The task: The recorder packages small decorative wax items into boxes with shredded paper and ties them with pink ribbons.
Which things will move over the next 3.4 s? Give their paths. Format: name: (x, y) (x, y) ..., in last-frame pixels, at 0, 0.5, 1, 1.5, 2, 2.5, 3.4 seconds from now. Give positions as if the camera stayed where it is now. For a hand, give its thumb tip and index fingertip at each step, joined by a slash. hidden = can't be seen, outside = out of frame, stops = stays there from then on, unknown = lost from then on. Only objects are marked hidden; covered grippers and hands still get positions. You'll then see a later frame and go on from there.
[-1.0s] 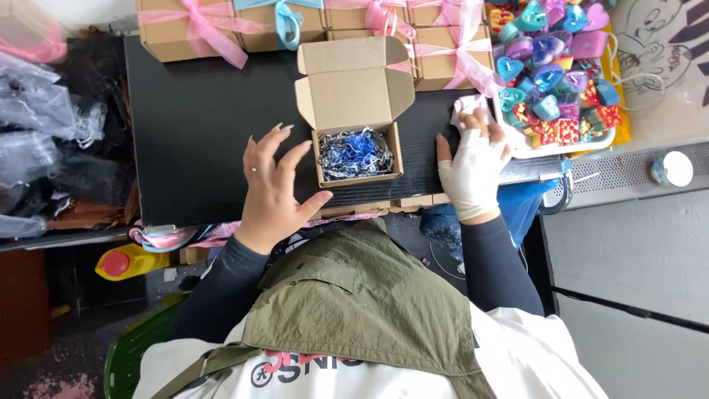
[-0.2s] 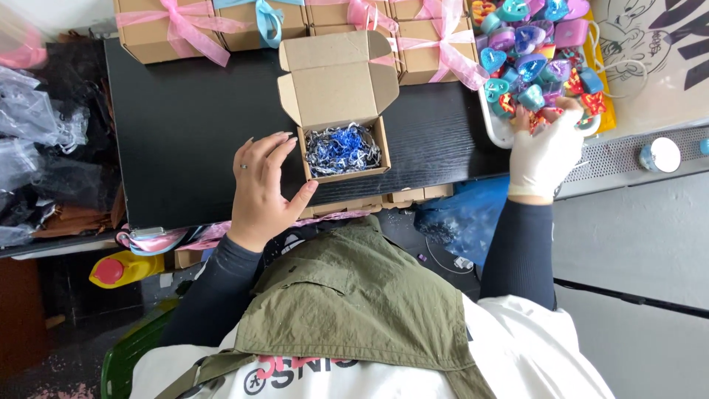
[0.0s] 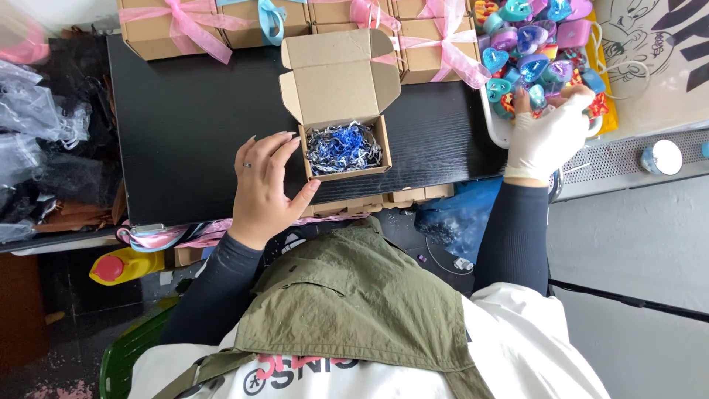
light blue heart-shaped wax piece: (536, 96) (533, 88) (453, 140) (364, 224) (355, 214) (340, 205) (378, 233)
small pale pink wiping cloth: hidden hidden (473, 155) (403, 191) (378, 204) (361, 210) hidden
left hand: (317, 180)/(294, 140) (317, 178)/(295, 140) (315, 194)/(312, 179) (359, 228)/(375, 200) (340, 210)/(346, 171) (342, 220)/(338, 192) (381, 258)/(385, 223)
right hand: (518, 93)/(563, 89) (517, 82)/(560, 77) (441, 155)/(480, 135) (382, 220)/(414, 182) (371, 222)/(368, 191) (370, 194)/(353, 187) (397, 239)/(358, 214)

